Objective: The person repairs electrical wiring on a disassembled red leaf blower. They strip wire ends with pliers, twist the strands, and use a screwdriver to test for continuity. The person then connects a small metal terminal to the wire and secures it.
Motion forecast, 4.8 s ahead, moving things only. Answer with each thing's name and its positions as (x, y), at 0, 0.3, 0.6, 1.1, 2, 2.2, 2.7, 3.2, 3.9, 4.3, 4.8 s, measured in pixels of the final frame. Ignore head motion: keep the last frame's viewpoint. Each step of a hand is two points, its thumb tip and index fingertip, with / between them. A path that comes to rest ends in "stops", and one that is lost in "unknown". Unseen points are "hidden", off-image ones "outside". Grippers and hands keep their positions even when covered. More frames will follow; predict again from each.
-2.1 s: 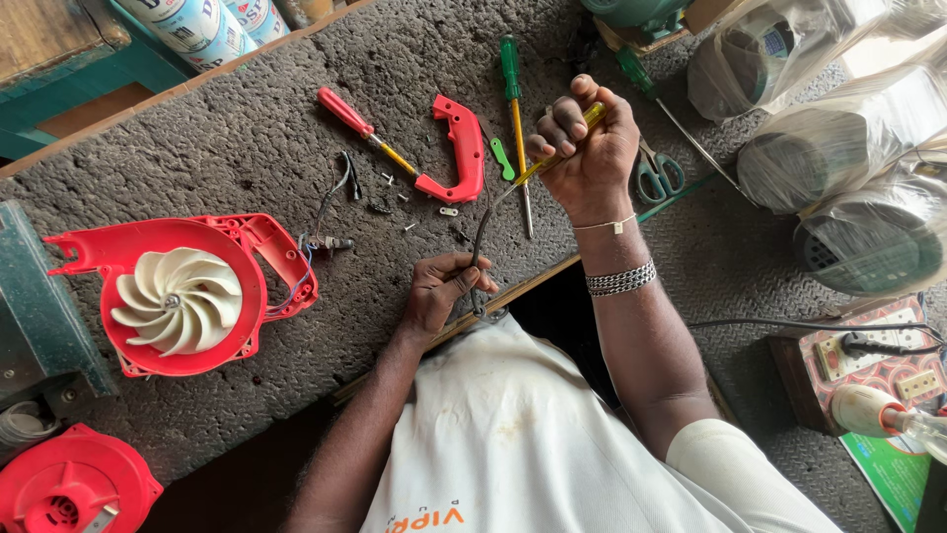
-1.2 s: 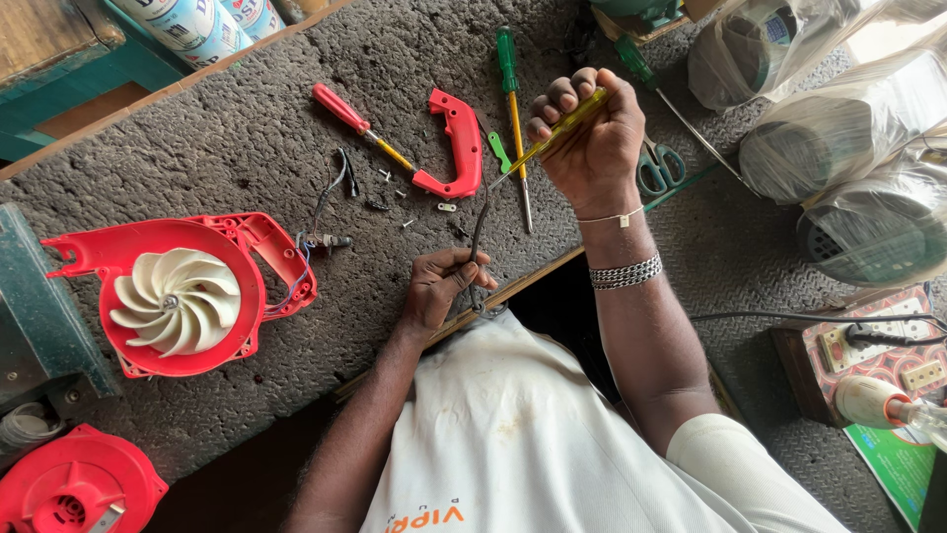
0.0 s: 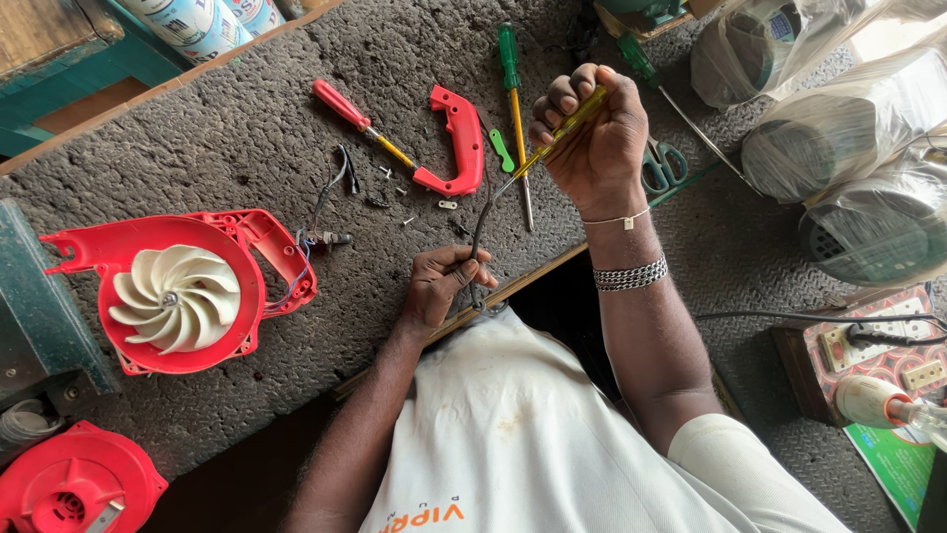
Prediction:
yellow tester screwdriver: (553, 138) (556, 136) (554, 136) (557, 135) (558, 137) (558, 137) (568, 103) stops
right hand: (605, 70)/(589, 94) (608, 66)/(590, 91) (606, 67)/(587, 92) (608, 67)/(591, 92) (608, 67)/(592, 92) (608, 65)/(593, 90) (640, 32)/(617, 48) (636, 39)/(612, 54) (646, 34)/(622, 52) (636, 39)/(613, 56) (638, 37)/(615, 54)

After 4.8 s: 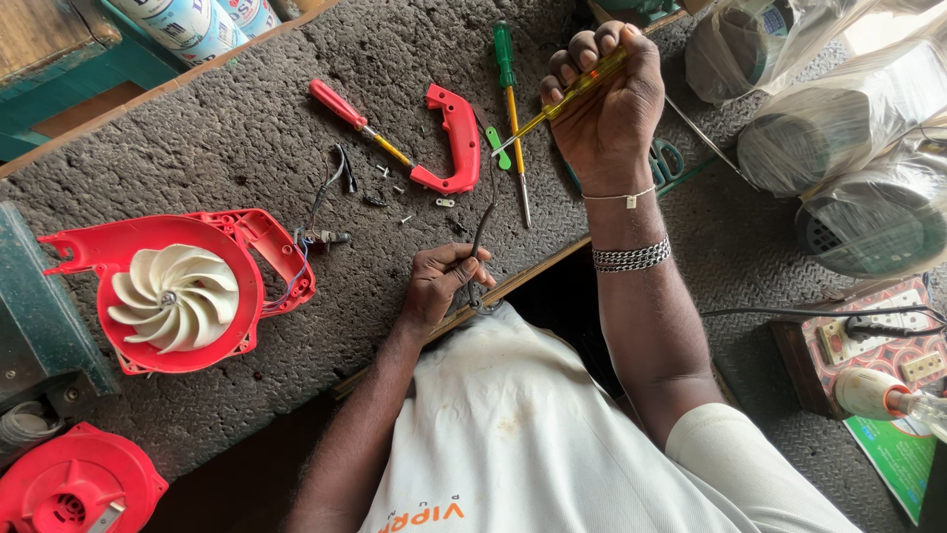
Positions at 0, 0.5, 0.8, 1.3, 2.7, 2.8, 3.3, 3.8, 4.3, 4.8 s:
yellow tester screwdriver: (561, 101) (562, 102) (561, 102) (560, 102) (564, 102) (563, 102) (565, 100) (612, 130) (566, 152) (545, 155)
left hand: (476, 259)/(488, 256) (477, 260)/(488, 256) (477, 259)/(488, 256) (476, 259)/(488, 256) (477, 259)/(488, 256) (477, 259)/(488, 256) (478, 260)/(487, 256) (493, 266)/(485, 260) (501, 257)/(491, 260) (503, 256)/(486, 264)
right hand: (631, 31)/(609, 48) (634, 32)/(611, 51) (631, 33)/(609, 50) (631, 31)/(608, 51) (635, 35)/(613, 51) (634, 37)/(612, 51) (638, 34)/(617, 51) (690, 70)/(670, 86) (640, 108)/(621, 125) (613, 115)/(590, 131)

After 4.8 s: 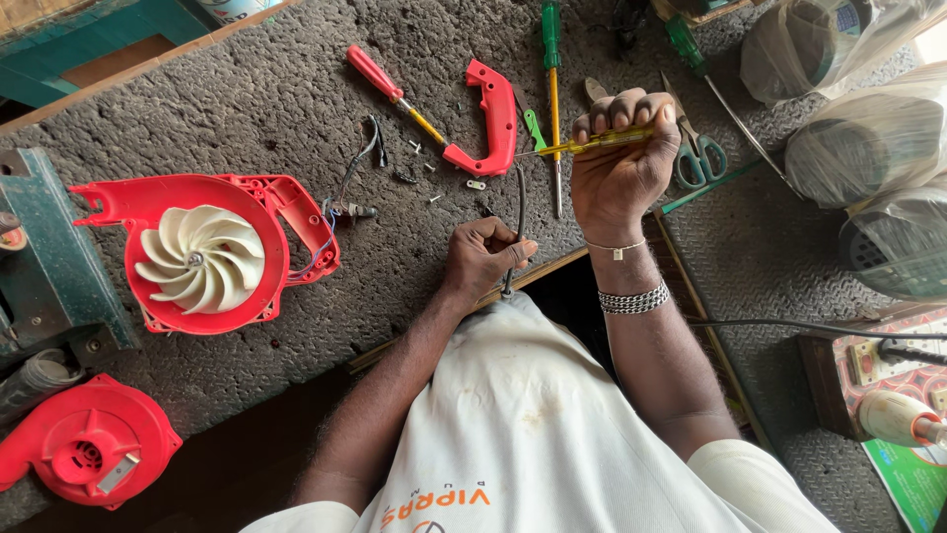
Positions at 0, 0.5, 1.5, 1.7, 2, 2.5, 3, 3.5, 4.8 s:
yellow tester screwdriver: (592, 144) (592, 150) (577, 152) (580, 152) (582, 150) (586, 150) (606, 135) (614, 119) (612, 122)
right hand: (670, 106)/(643, 121) (665, 120)/(637, 134) (633, 120)/(623, 133) (637, 118)/(626, 131) (644, 115)/(632, 127) (649, 114)/(636, 127) (680, 104)/(664, 116) (697, 87)/(677, 101) (700, 83)/(681, 101)

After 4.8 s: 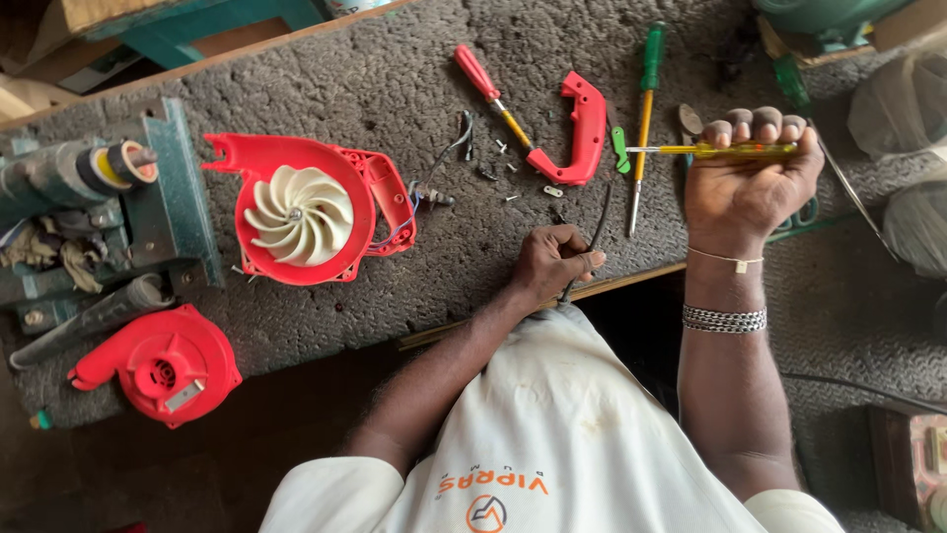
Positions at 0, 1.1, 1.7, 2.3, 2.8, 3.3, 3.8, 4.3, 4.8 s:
yellow tester screwdriver: (713, 150) (712, 147) (709, 144) (717, 140) (752, 133) (663, 159) stops
black power cord with plug: (590, 246) (591, 249) (588, 251) (585, 251) (583, 250) (582, 242) (555, 237) (561, 240) (572, 244)
left hand: (601, 258)/(582, 263) (602, 257)/(583, 263) (602, 260)/(584, 265) (599, 260)/(583, 266) (598, 257)/(582, 264) (599, 253)/(585, 262) (582, 247)/(572, 251) (582, 249)/(574, 252) (590, 247)/(578, 251)
right hand: (813, 124)/(789, 139) (803, 123)/(782, 134) (803, 119)/(779, 129) (808, 119)/(785, 127) (877, 120)/(818, 116) (712, 132)/(725, 100) (908, 359)/(919, 352) outside outside

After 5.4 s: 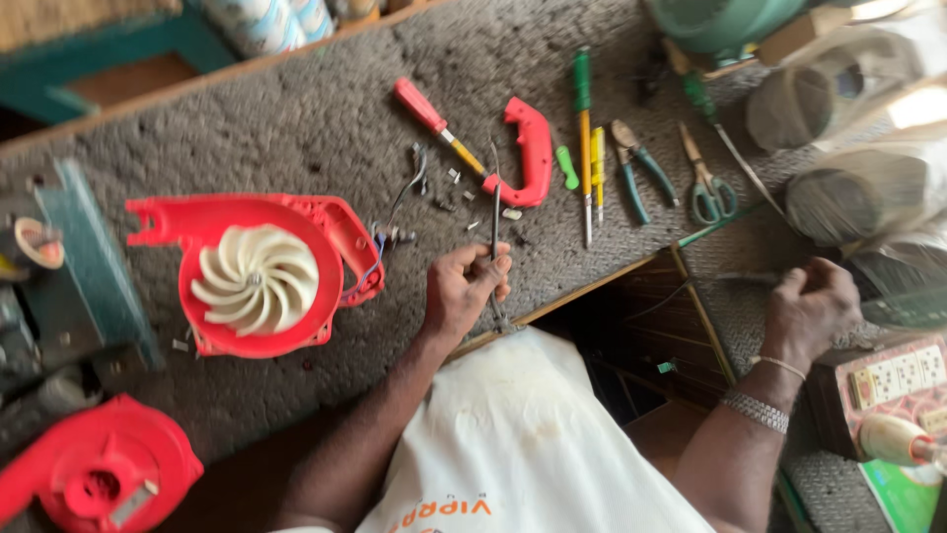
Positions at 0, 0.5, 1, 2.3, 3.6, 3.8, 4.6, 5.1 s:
black power cord with plug: (494, 256) (542, 226) (514, 276) stops
teal-handled cutting pliers: (635, 161) (635, 161) (636, 152) (454, 202) (452, 222) (458, 213) (451, 223) (447, 220)
thin grey-blue switch wire: (405, 190) (405, 190) (405, 190) (388, 198) (403, 199) (404, 204) (410, 217) (403, 217)
left hand: (506, 259)/(508, 249) (546, 227)/(537, 230) (495, 212)/(463, 201) (387, 216)/(379, 216) (405, 221)/(393, 220) (404, 217)/(392, 216) (412, 225)/(398, 217) (406, 226)/(392, 217)
right hand: (799, 273)/(806, 265) (701, 197)/(707, 180) (638, 181)/(650, 171) (478, 239)/(436, 218) (484, 248)/(455, 221) (459, 232)/(472, 205) (500, 252)/(433, 208) (492, 243)/(448, 229)

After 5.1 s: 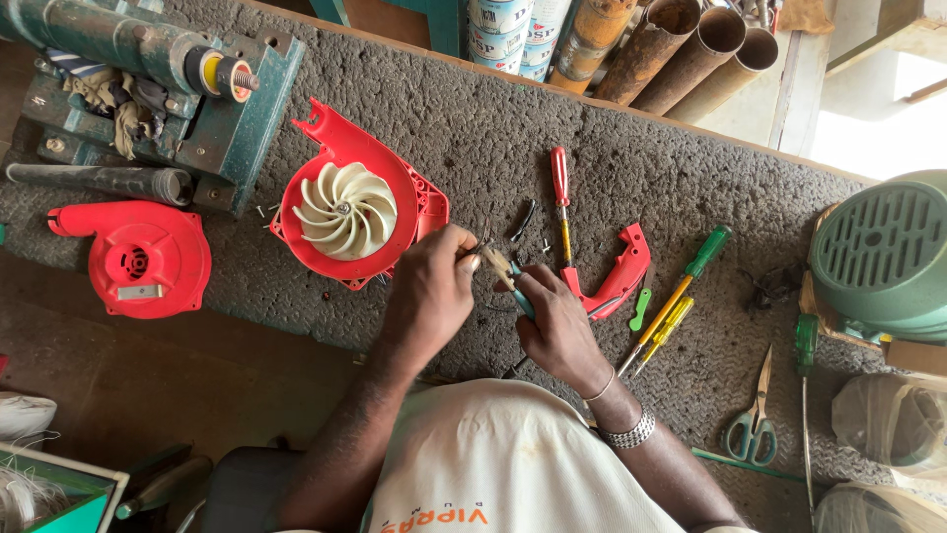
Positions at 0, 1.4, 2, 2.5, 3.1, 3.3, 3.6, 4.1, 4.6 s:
teal-handled cutting pliers: (507, 277) (509, 274) (509, 271) (511, 276) (539, 273) (537, 270) (521, 281) (505, 285) (505, 285)
thin grey-blue switch wire: (478, 249) (473, 248) (480, 239) (482, 250) (491, 240) (499, 261) (503, 254) (505, 265) (510, 270)
left hand: (474, 258)/(469, 243) (483, 255)/(470, 252) (480, 247)/(470, 252) (518, 274)/(463, 272) (486, 251)/(495, 254) (494, 260)/(497, 243) (500, 260)/(492, 257) (502, 276)/(491, 266) (507, 273)/(495, 268)
right hand: (529, 322)/(503, 284) (512, 312)/(495, 289) (529, 316)/(505, 272) (508, 306)/(496, 297) (545, 337)/(511, 269) (533, 325)/(508, 274) (511, 322)/(517, 293) (511, 286)/(510, 265) (601, 276)/(595, 278)

